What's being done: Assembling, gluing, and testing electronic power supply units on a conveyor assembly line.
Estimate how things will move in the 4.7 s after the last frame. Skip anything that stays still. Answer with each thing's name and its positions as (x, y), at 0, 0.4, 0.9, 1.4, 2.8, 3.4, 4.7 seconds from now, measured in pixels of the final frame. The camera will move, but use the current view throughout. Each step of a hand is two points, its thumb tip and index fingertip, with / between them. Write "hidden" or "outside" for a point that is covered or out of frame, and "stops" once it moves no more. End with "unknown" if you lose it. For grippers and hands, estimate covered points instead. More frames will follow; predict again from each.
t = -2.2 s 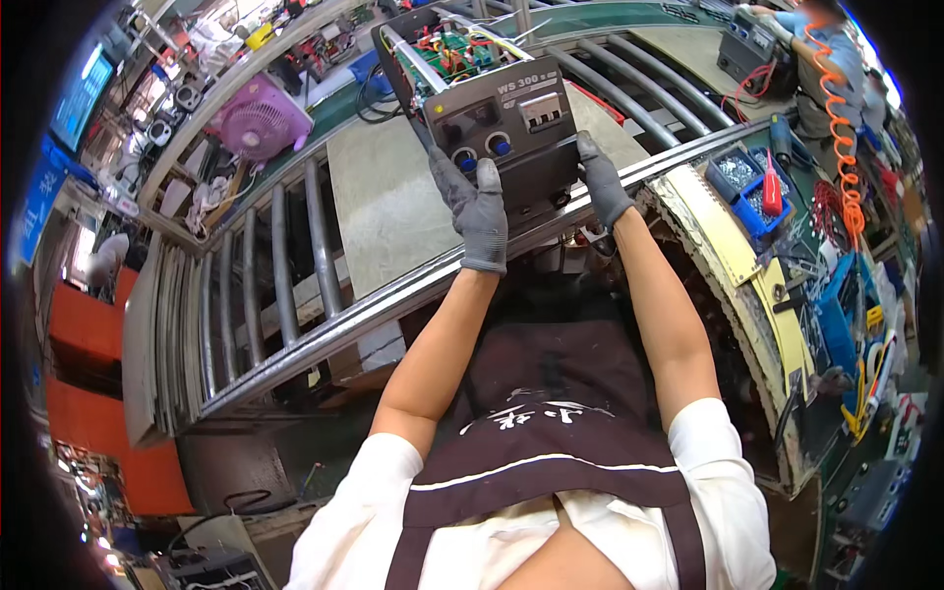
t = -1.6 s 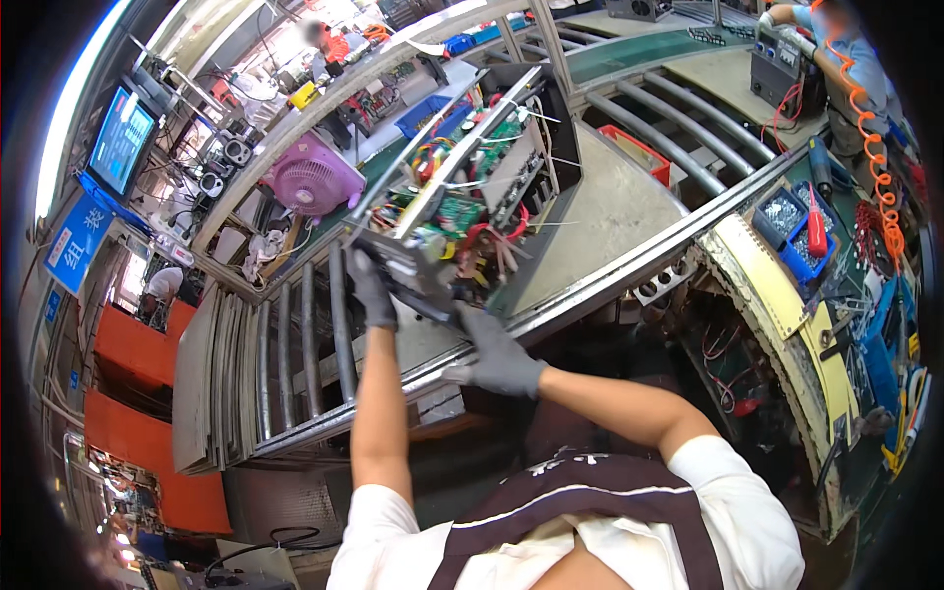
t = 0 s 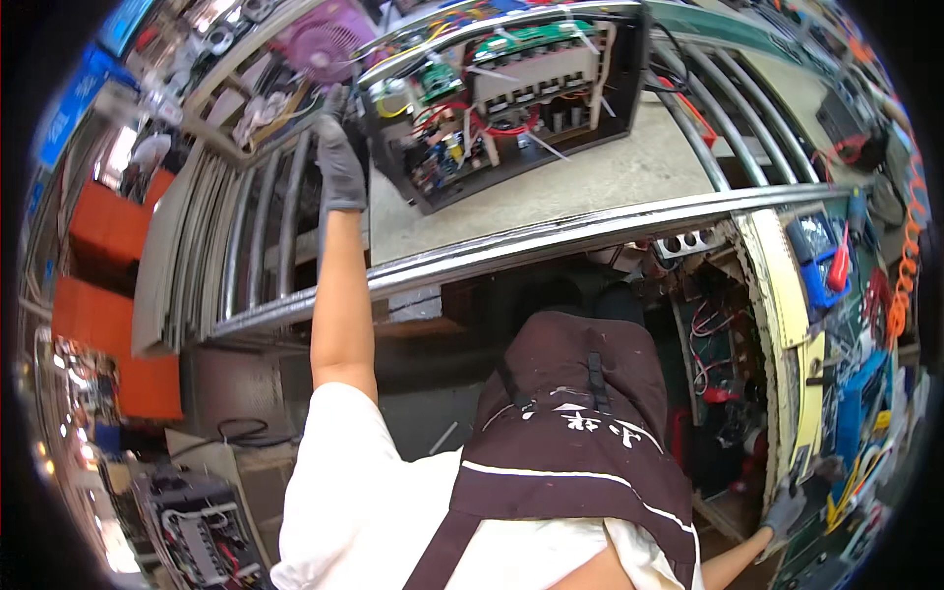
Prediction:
black-handled cutting pliers: (799, 469) (820, 421) (607, 175) (561, 148) (603, 140) (523, 162) (528, 157)
bunch of white cable tie tails: hidden hidden hidden (528, 159) (590, 124) (482, 153) (483, 156)
left hand: (316, 114)/(338, 88) (456, 281)/(456, 271) (516, 167)/(530, 169) (527, 164)/(532, 165) (597, 127)/(604, 128) (479, 160)/(484, 164) (496, 148)/(499, 160)
right hand: (788, 480)/(797, 486) (829, 416)/(823, 400) (600, 205)/(600, 171) (573, 166)/(561, 133) (603, 156)/(606, 124) (524, 179)/(526, 144) (529, 176)/(525, 138)

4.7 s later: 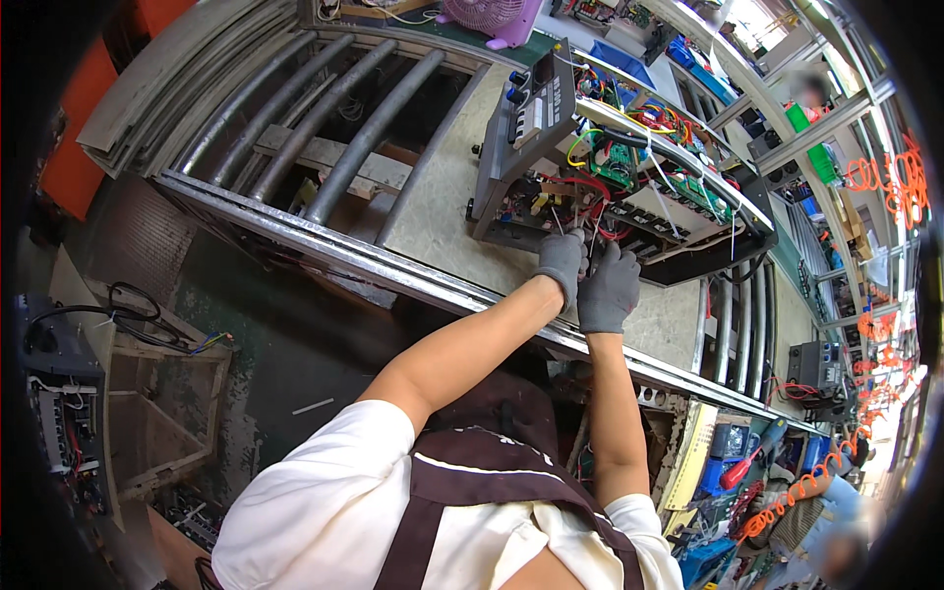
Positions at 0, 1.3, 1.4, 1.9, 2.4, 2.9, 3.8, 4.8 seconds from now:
black-handled cutting pliers: (596, 254) (612, 232) (608, 229) (643, 231) hidden hidden hidden hidden
bunch of white cable tie tails: (566, 224) (578, 211) (577, 209) (618, 204) (638, 196) (698, 246) (687, 194) (625, 153)
left hand: (581, 226)/(578, 241) (596, 212)/(597, 235) (596, 214)/(597, 236) (641, 207)/(655, 220) (656, 199)/(659, 220) (708, 213)/(726, 231) (694, 187)/(702, 213) (652, 158)/(666, 178)
right hand: (586, 271)/(612, 242) (601, 244)/(619, 230) (599, 245)/(615, 231) (628, 222)/(646, 215) (629, 231)/(628, 216) (695, 239)/(708, 236) (682, 220)/(684, 206) (625, 202)/(647, 180)

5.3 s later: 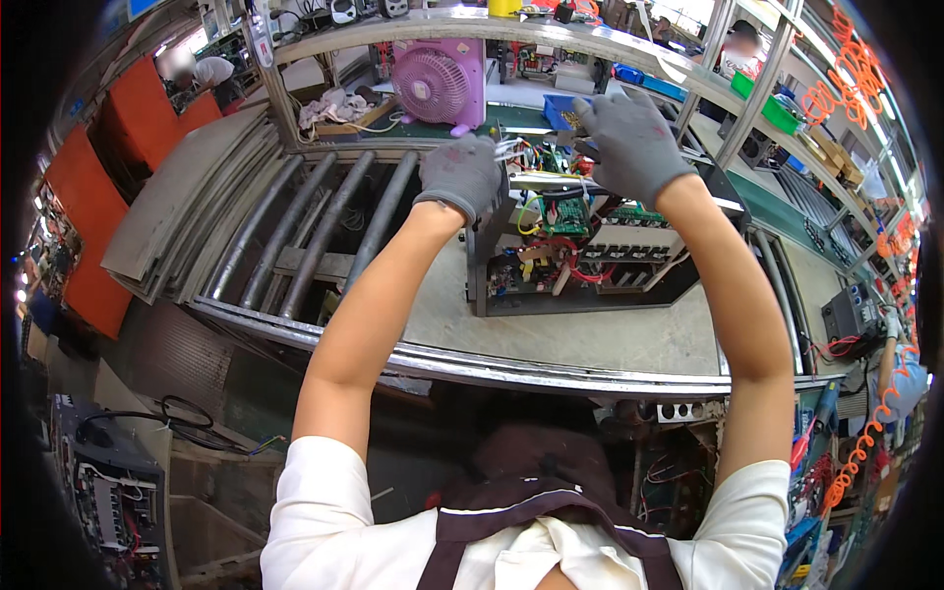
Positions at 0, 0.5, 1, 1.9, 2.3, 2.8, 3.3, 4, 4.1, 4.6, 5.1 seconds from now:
black-handled cutting pliers: (569, 143) (540, 137) (727, 319) outside outside outside outside hidden hidden hidden hidden
wrench with blue-taped jaw: hidden hidden hidden hidden hidden hidden hidden hidden hidden (839, 406) (759, 246)
bunch of white cable tie tails: (506, 149) (504, 125) (425, 372) hidden hidden hidden hidden hidden hidden hidden hidden
left hand: (480, 154)/(480, 146) (509, 128)/(499, 138) (434, 367)/(429, 381) (372, 376)/(374, 380) (367, 357)/(374, 366) (365, 372)/(370, 374) (378, 331)/(376, 336) (629, 324)/(634, 318) (677, 303)/(684, 294) (710, 237)/(702, 204) (729, 243)/(702, 221)
right hand: (601, 151)/(583, 100) (562, 143)/(549, 112) (734, 309)/(740, 261) outside outside outside (742, 550)/(749, 548) (754, 543)/(754, 538) (749, 549)/(753, 540) (850, 415)/(846, 407) (774, 271)/(774, 259)

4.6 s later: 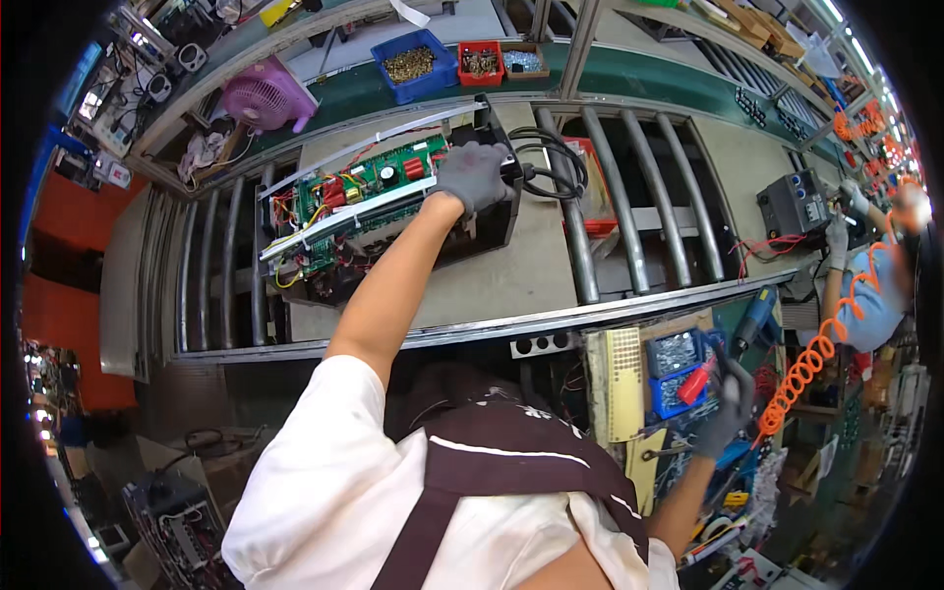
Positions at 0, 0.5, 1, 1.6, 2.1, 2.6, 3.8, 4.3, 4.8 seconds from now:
wrench with blue-taped jaw: (720, 363) (550, 208) (541, 203) (534, 202) (545, 152) (540, 131) (523, 164) (519, 158) (537, 224)
left hand: (511, 195)/(500, 158) (525, 203)/(500, 180) (517, 201)/(494, 188) (506, 206)/(495, 188) (510, 211)/(487, 197) (515, 206)/(495, 194) stops
right hand: (734, 377)/(731, 364) (574, 235)/(571, 221) (563, 233)/(560, 220) (544, 256)/(542, 225) (533, 147)/(532, 141) (526, 119)/(537, 135) (596, 146)/(579, 192) (574, 136)/(571, 180) (511, 213)/(511, 222)

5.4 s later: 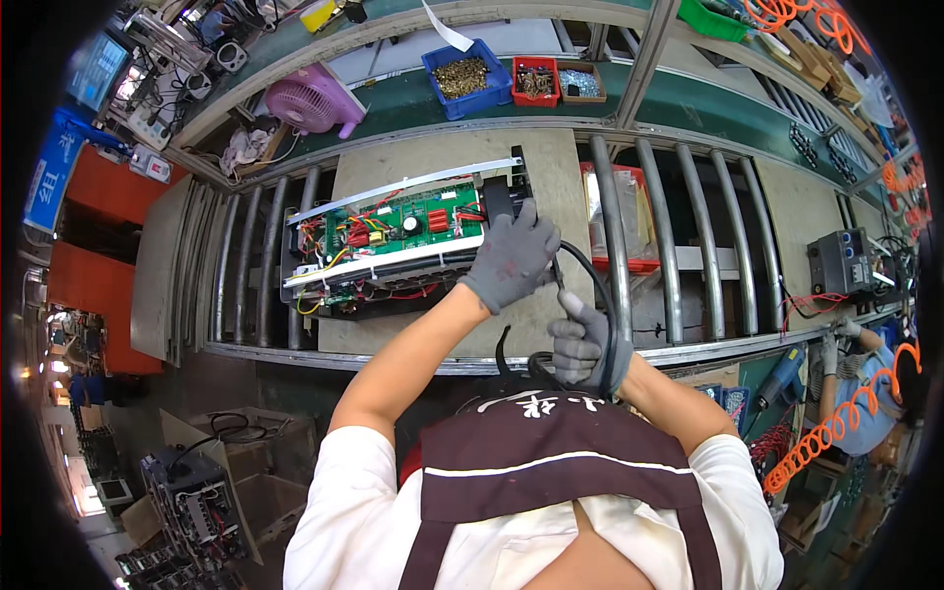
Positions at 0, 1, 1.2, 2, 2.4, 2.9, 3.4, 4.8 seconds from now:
wrench with blue-taped jaw: (561, 286) (537, 214) (507, 242) (527, 298) (539, 260) (556, 196) (538, 238) (537, 291)
coiled black power cable: (578, 369) (613, 355) (591, 365) (606, 358) stops
left hand: (546, 269)/(551, 229) (538, 287)/(538, 238) (528, 290)/(530, 242) (543, 260)/(526, 243) (529, 243)/(520, 230) (541, 275)/(511, 251) (535, 266)/(516, 244) (537, 289)/(512, 242)
right hand: (569, 291)/(585, 330) (527, 166)/(529, 176) (510, 238)/(505, 245) (587, 273)/(579, 286) (509, 349)/(516, 319) (577, 152)/(573, 175) (557, 303)/(562, 273) (540, 291)/(542, 333)

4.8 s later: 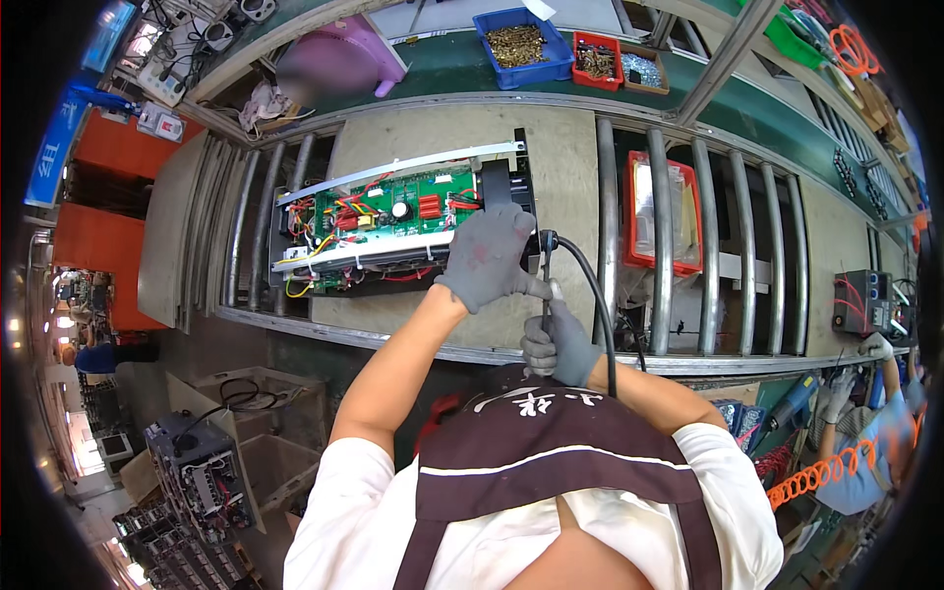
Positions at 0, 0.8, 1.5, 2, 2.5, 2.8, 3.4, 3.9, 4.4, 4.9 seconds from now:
open black power supply unit: (401, 221) (401, 221) (401, 221) (401, 221) (392, 217) (397, 209) (444, 177) (389, 148) stops
wrench with blue-taped jaw: (546, 288) (554, 282) (659, 400) hidden hidden hidden hidden hidden hidden hidden
coiled black power cable: (608, 361) (619, 396) (563, 348) stops
white barcode label strip: (540, 7) (540, 7) (540, 7) (540, 7) (540, 7) (540, 7) (540, 7) outside outside outside
left hand: (545, 288)/(521, 234) (541, 265)/(525, 226) (480, 203)/(456, 188) (443, 224)/(435, 190) (250, 276)/(261, 264) (257, 228)/(275, 215) outside outside outside outside
right hand: (550, 287)/(545, 335) (565, 289)/(581, 317) (643, 409)/(646, 405) (648, 507)/(659, 518) (489, 155)/(505, 129) (491, 145)/(495, 153) (536, 257)/(546, 258) outside outside outside

